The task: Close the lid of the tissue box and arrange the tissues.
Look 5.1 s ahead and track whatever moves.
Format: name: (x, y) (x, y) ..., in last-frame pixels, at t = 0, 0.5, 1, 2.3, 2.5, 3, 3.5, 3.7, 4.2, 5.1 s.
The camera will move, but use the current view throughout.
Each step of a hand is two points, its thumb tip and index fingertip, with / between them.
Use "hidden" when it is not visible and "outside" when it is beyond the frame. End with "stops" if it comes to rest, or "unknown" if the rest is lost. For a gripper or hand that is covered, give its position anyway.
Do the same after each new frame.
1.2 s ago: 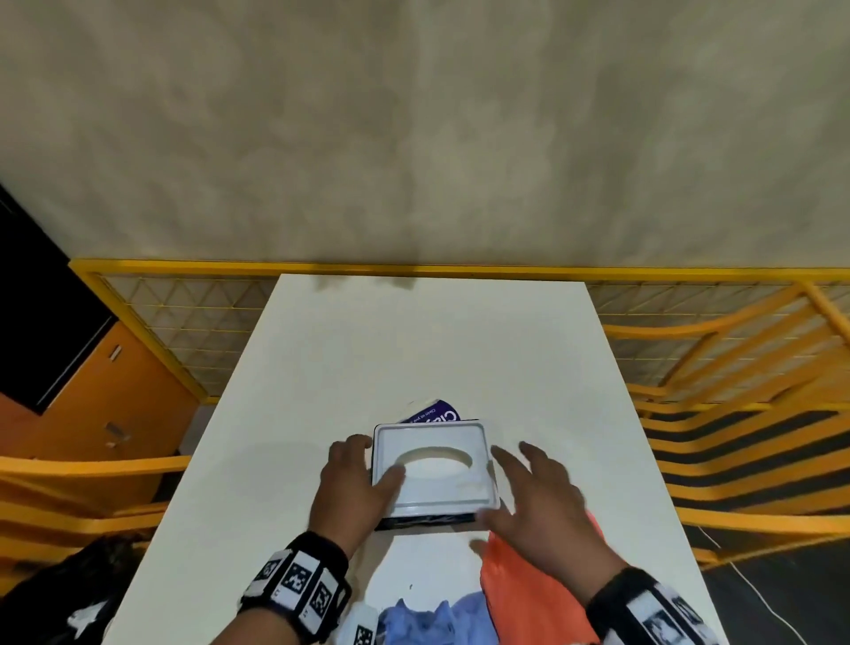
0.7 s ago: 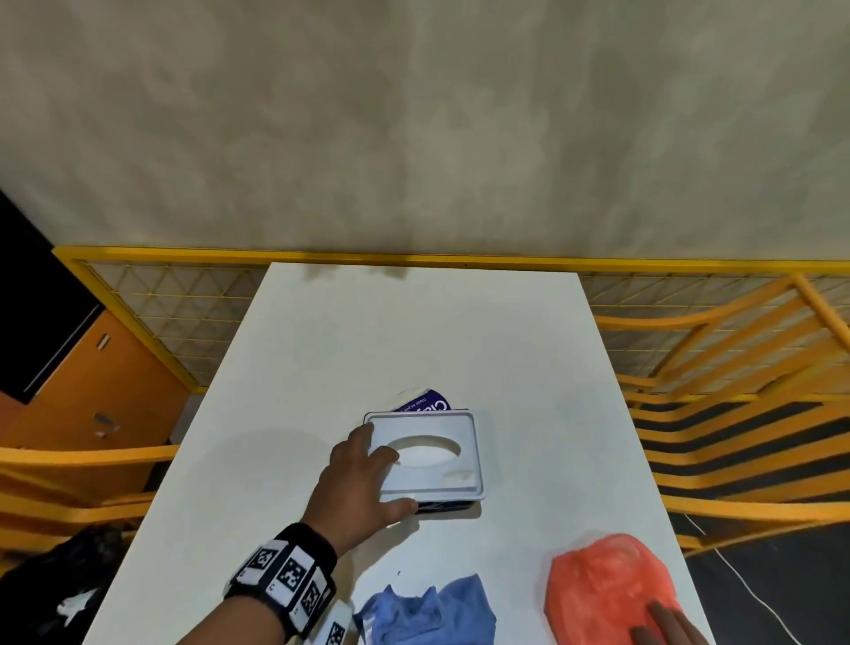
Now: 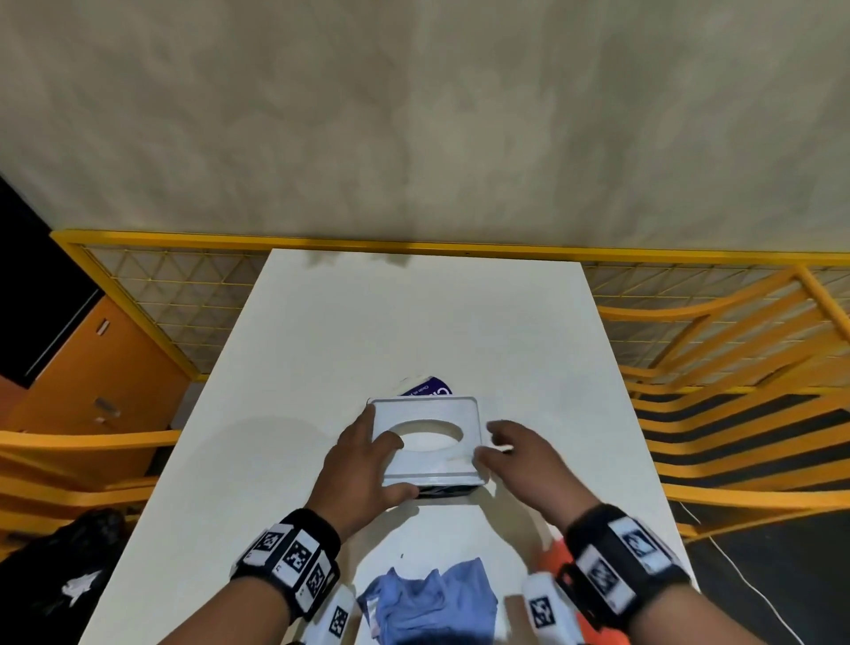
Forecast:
white tissue: (428, 439) (428, 439) (428, 439) hidden hidden hidden (412, 428) (416, 429) (429, 429) (423, 423)
left hand: (417, 496)/(399, 452) (414, 484)/(392, 432) (414, 463)/(375, 403) (418, 463)/(380, 402) (418, 462)/(380, 402) (418, 461)/(380, 401) (418, 462)/(384, 400) (416, 448)/(395, 401) (409, 415)/(405, 410) (410, 426)/(397, 434)
right hand: (480, 456)/(487, 433) (469, 439)/(466, 428) (458, 448)/(471, 411) (407, 428)/(406, 425) (414, 432)/(412, 428) (419, 435)/(424, 432) (428, 429)/(433, 429) (428, 418)/(430, 419) (433, 396)/(435, 401) (434, 389)/(425, 385)

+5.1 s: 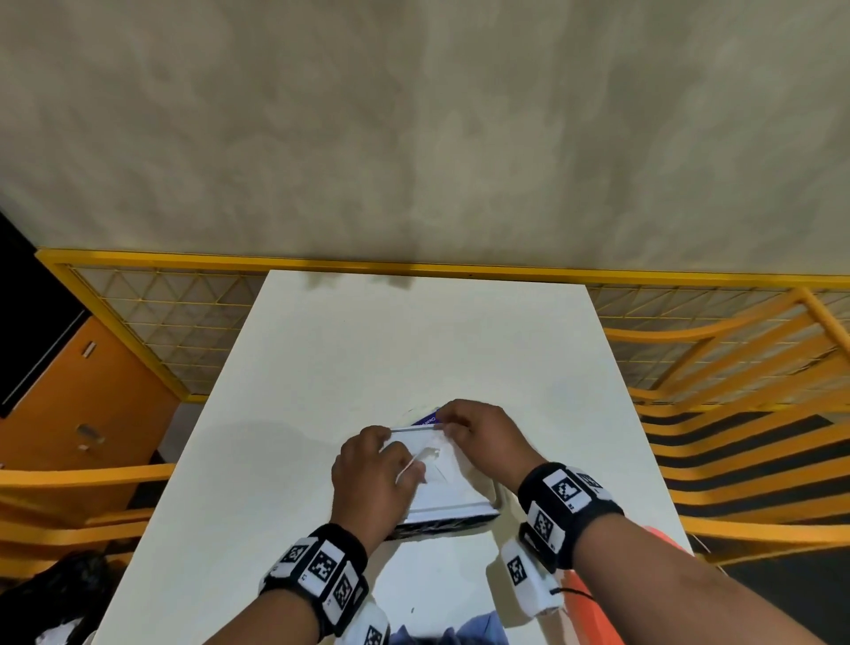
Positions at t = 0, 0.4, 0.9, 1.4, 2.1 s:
left hand: (421, 470)/(406, 476) (417, 447)/(404, 450) (422, 461)/(404, 425) (414, 467)/(374, 421) (406, 534)/(384, 469)
right hand: (446, 428)/(437, 424) (450, 447)/(453, 441) (444, 445)/(444, 434) (445, 440)/(447, 438) (489, 492)/(480, 478)

